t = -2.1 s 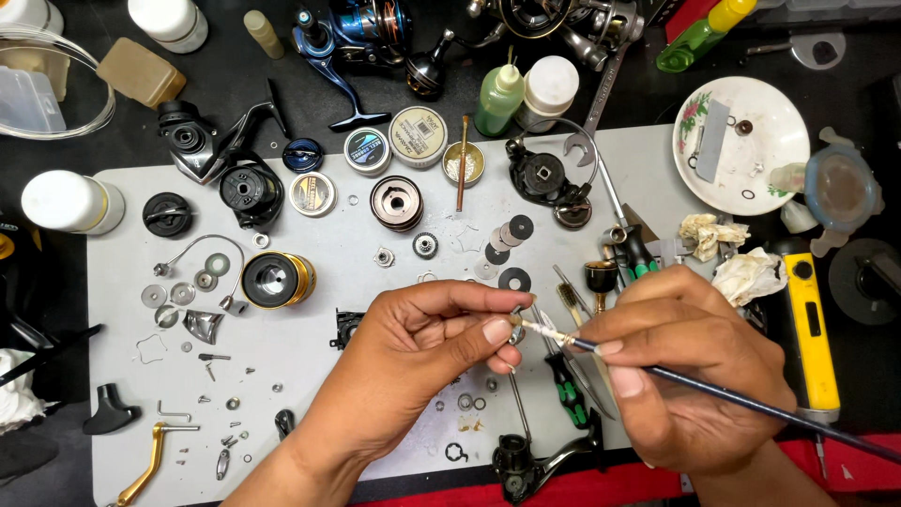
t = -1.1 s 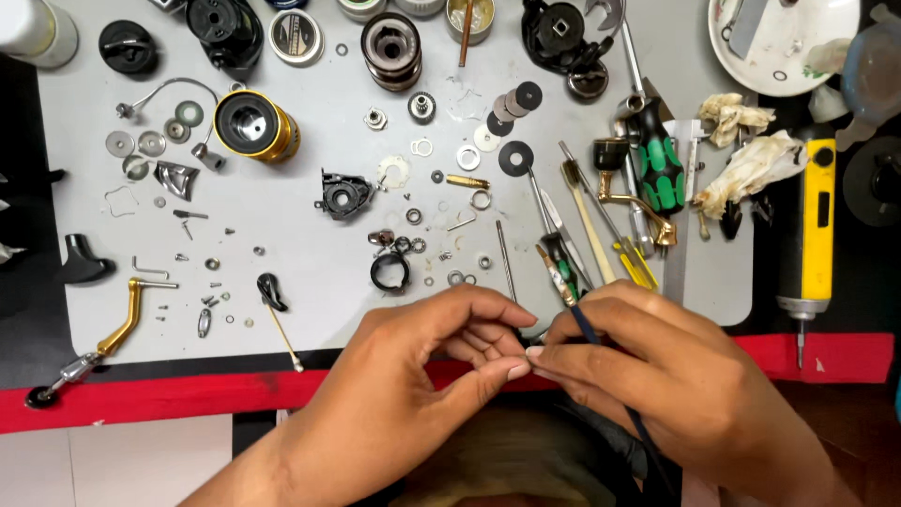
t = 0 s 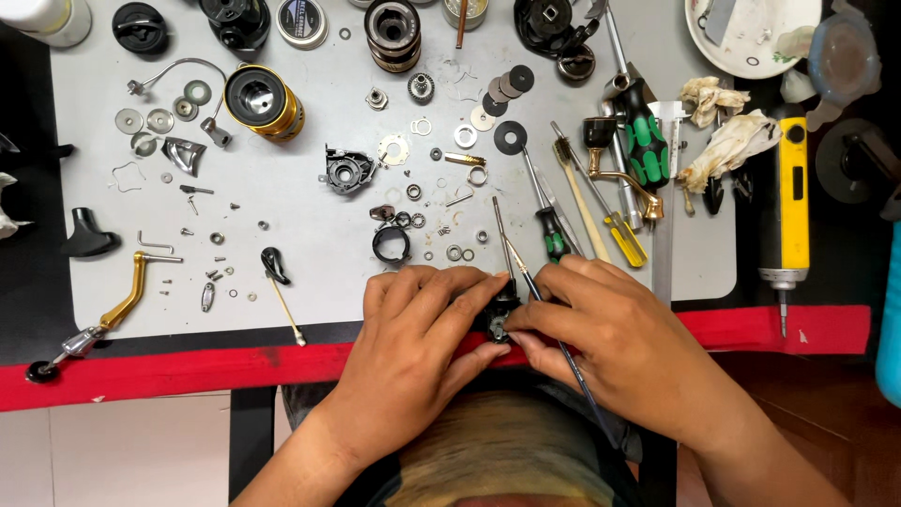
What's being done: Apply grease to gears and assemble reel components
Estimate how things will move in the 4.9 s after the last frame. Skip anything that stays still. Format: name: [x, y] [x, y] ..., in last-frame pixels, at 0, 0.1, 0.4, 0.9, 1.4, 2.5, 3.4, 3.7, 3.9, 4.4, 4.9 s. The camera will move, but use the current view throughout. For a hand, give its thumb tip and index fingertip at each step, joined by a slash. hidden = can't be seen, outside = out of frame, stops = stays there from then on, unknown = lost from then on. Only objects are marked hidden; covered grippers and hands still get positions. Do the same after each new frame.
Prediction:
thin blue-handled paintbrush: [563, 349] [562, 348] [567, 350] [556, 360] [557, 358] outside [614, 35] [611, 30] [631, 13] outside [665, 0]
brass pinion gear shaft: [465, 159] [465, 159] [465, 159] [465, 159] [465, 159] [465, 159] [465, 159] [465, 159] [466, 157] [472, 155] [487, 98]
left hand: [506, 346]/[502, 276] [507, 346]/[503, 277] [507, 346]/[502, 276] [503, 347]/[501, 282] [504, 346]/[501, 283] [496, 74]/[509, 71] [493, 101]/[485, 107] [478, 113]/[484, 108] [466, 156]/[453, 139] [462, 147]/[447, 137] [474, 83]/[481, 69]
right hand: [515, 336]/[513, 324] [513, 339]/[511, 325] [512, 339]/[512, 324] [501, 340]/[517, 332] [505, 336]/[518, 330] [710, 2]/[652, 76] [546, 77]/[556, 114] [545, 76]/[555, 109] [548, 65]/[554, 99] [555, 59]/[549, 82] [614, 17]/[608, 44]

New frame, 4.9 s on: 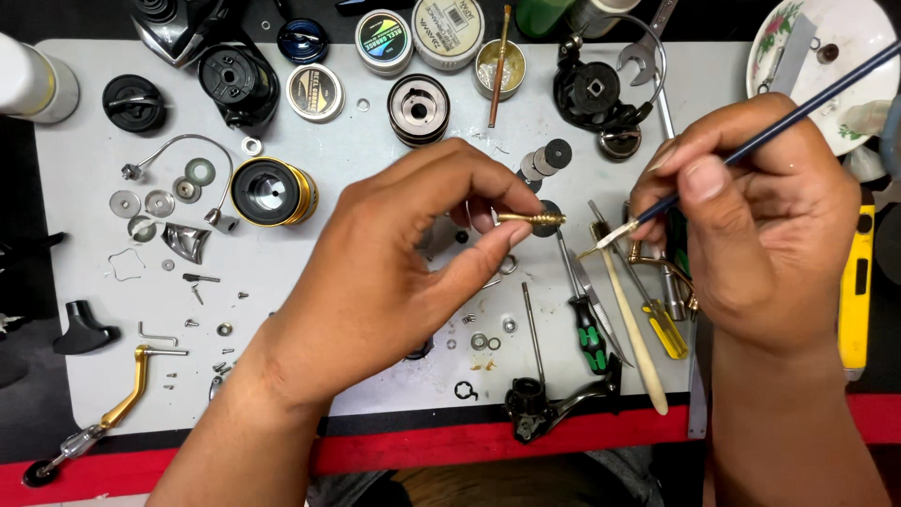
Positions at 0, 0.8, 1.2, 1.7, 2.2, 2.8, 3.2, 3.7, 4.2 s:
thin blue-handled paintbrush: [753, 144] [560, 328] [658, 261] [809, 170] [808, 194] [804, 238] [781, 280] [786, 267] [695, 288]
brass pinion gear shaft: [532, 218] [494, 272] [513, 246] [542, 215] [540, 212] [536, 213] [541, 212] [541, 216] [531, 187]
left hand: [526, 233]/[535, 219] [477, 269]/[497, 275] [506, 252]/[522, 247] [542, 229]/[542, 195] [540, 229]/[537, 196] [538, 227]/[535, 199] [535, 221]/[530, 197] [531, 215]/[523, 200] [510, 189]/[508, 174]
right hand: [691, 158]/[674, 169] [507, 369]/[491, 357] [568, 328]/[552, 326] [743, 175]/[716, 180] [750, 191]/[730, 190] [722, 221]/[700, 213] [698, 241]/[676, 240] [700, 242]/[678, 235] [622, 296]/[615, 292]

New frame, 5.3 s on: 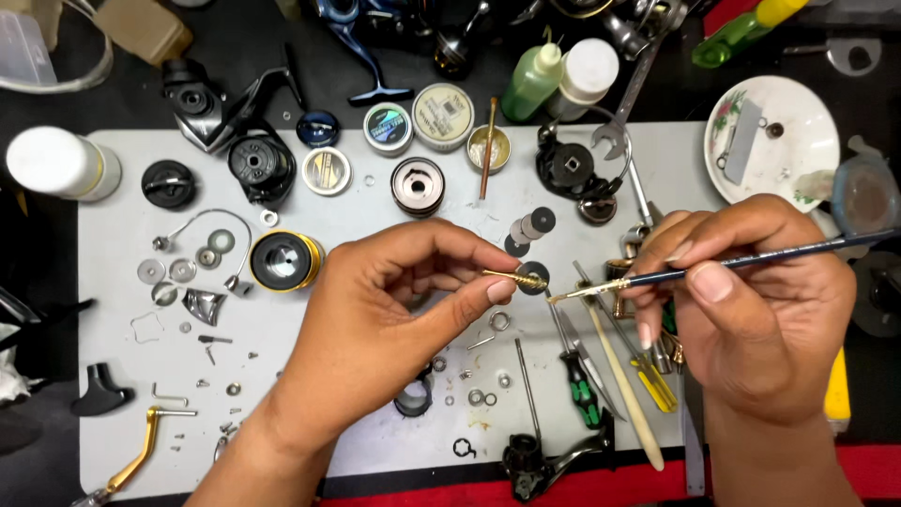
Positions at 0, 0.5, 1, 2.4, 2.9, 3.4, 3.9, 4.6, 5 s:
thin blue-handled paintbrush: [725, 263] [731, 269] [730, 288] [741, 297] [751, 295] [756, 301] [759, 306] [785, 282] [751, 272]
brass pinion gear shaft: [518, 279] [529, 284] [531, 282] [522, 264] [532, 267] [525, 271] [526, 272] [534, 328] [532, 318]
left hand: [513, 290]/[511, 270] [514, 285]/[512, 274] [515, 289]/[509, 277] [512, 274]/[511, 256] [518, 282]/[522, 271] [506, 290]/[523, 286] [496, 294]/[515, 302] [533, 328]/[548, 320] [501, 323]/[528, 318]
right hand: [690, 275]/[679, 270] [675, 271]/[663, 267] [673, 282]/[664, 277] [649, 280]/[639, 280] [654, 276]/[645, 279] [649, 276]/[644, 280] [651, 280]/[642, 284] [709, 254]/[696, 262] [712, 249]/[703, 253]

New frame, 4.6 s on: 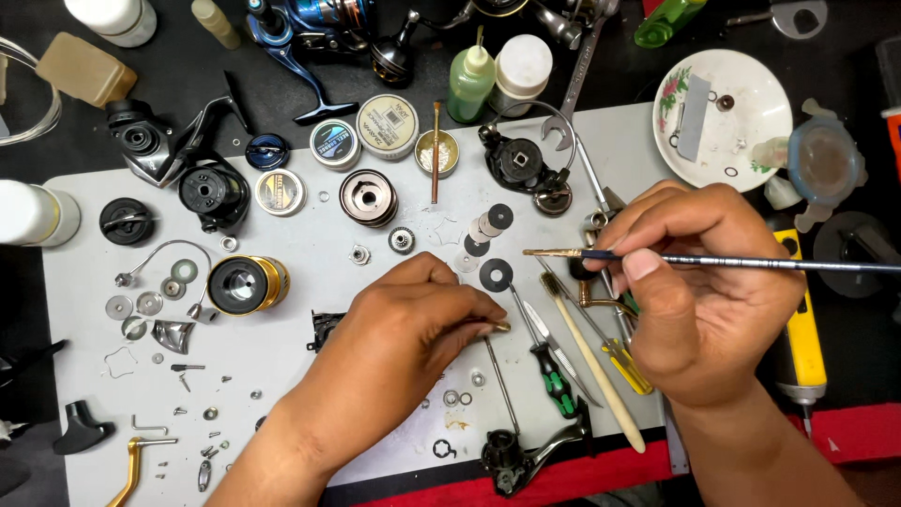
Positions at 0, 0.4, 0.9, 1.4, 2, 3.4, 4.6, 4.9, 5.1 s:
thin blue-handled paintbrush: [711, 261] [683, 253] [697, 252] [665, 316] outside [601, 456] [597, 353] [587, 375] hidden
black reel body with shaft: [512, 462] [512, 462] [512, 462] [512, 462] [510, 464] [498, 409] [517, 465] stops
left hand: [489, 327]/[503, 318] [462, 325]/[489, 317] [442, 288]/[455, 282] [442, 456]/[456, 441] [522, 486]/[494, 450] [484, 454]/[483, 427] outside/[490, 463] [380, 469]/[386, 454] [387, 414]/[372, 416]
right hand: [637, 240]/[630, 248] [642, 234]/[640, 238] [617, 239]/[607, 238] [571, 311]/[561, 297] [590, 494]/[553, 479] [592, 479]/[562, 456] [640, 402]/[599, 366] [630, 411]/[588, 373] [537, 429]/[529, 404]

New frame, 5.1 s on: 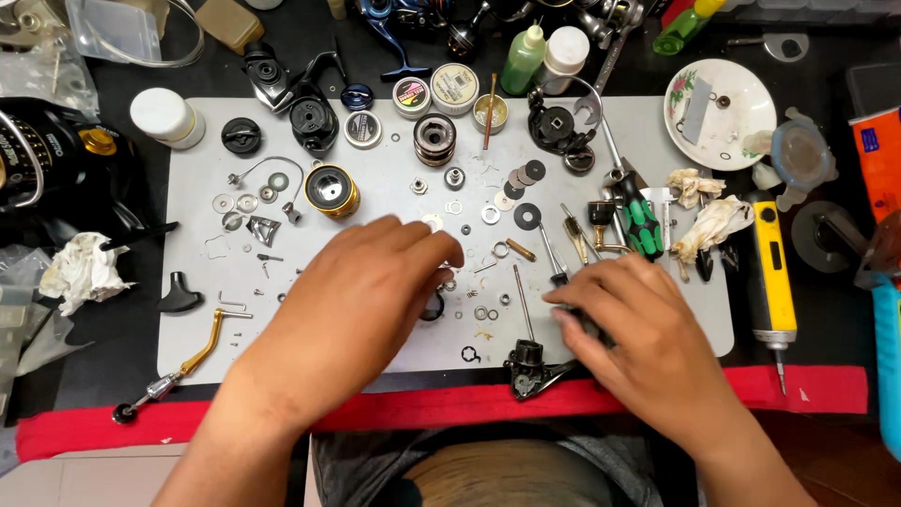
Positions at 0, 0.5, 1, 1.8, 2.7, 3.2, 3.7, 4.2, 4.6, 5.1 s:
small black slider piece: [429, 284] [435, 285] hidden hidden [496, 238] [510, 254] [509, 255] [514, 257] [517, 257] [518, 246]
left hand: [449, 275]/[436, 280] [417, 281]/[426, 284] [426, 281]/[422, 281] [449, 251]/[456, 240] [486, 236]/[497, 217] [499, 247]/[503, 229] [503, 248]/[508, 232] [504, 245]/[516, 236] [500, 237]/[506, 224] [506, 242]/[514, 215]
right hand: [557, 319]/[553, 297] [478, 285]/[484, 283] [467, 302]/[478, 296] [474, 298]/[484, 294] [543, 243]/[550, 228] [522, 265]/[553, 229] [515, 256]/[539, 220] [511, 265]/[536, 232] [510, 256]/[516, 226] [510, 240]/[526, 222]

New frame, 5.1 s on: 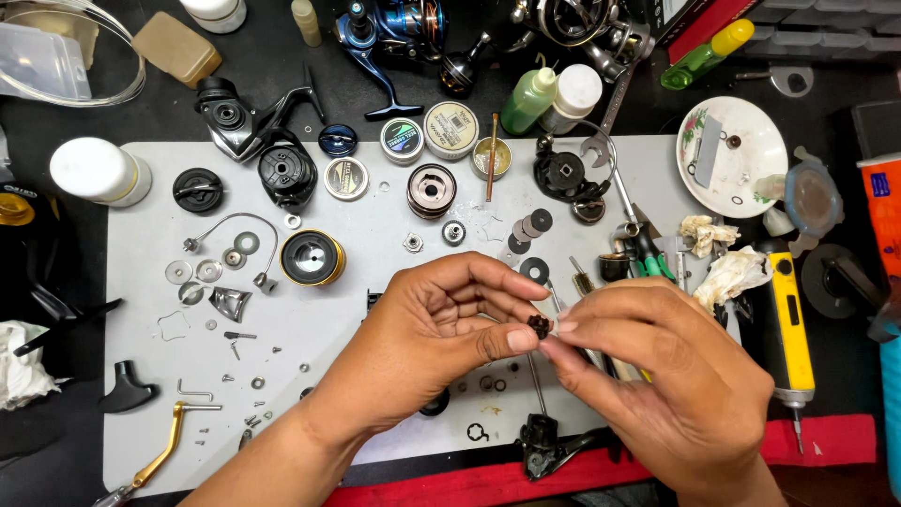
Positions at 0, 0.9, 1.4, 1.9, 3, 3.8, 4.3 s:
small black slider piece: [539, 325] [509, 287] [512, 287] [534, 312] [543, 338] [539, 305] [519, 279]
small silver bushing: hidden [508, 364] [522, 345] [541, 319] hidden hidden hidden
left hand: [535, 338]/[538, 298] [504, 303]/[509, 270] [506, 303]/[510, 270] [529, 331]/[522, 300] [531, 342]/[522, 308] [525, 321]/[524, 303] [503, 292]/[502, 282]
right hand: [541, 340]/[565, 326] [494, 377]/[502, 367] [499, 366]/[504, 356] [548, 325]/[558, 322] [548, 348]/[564, 332] [538, 317]/[556, 316] [497, 372]/[499, 362]

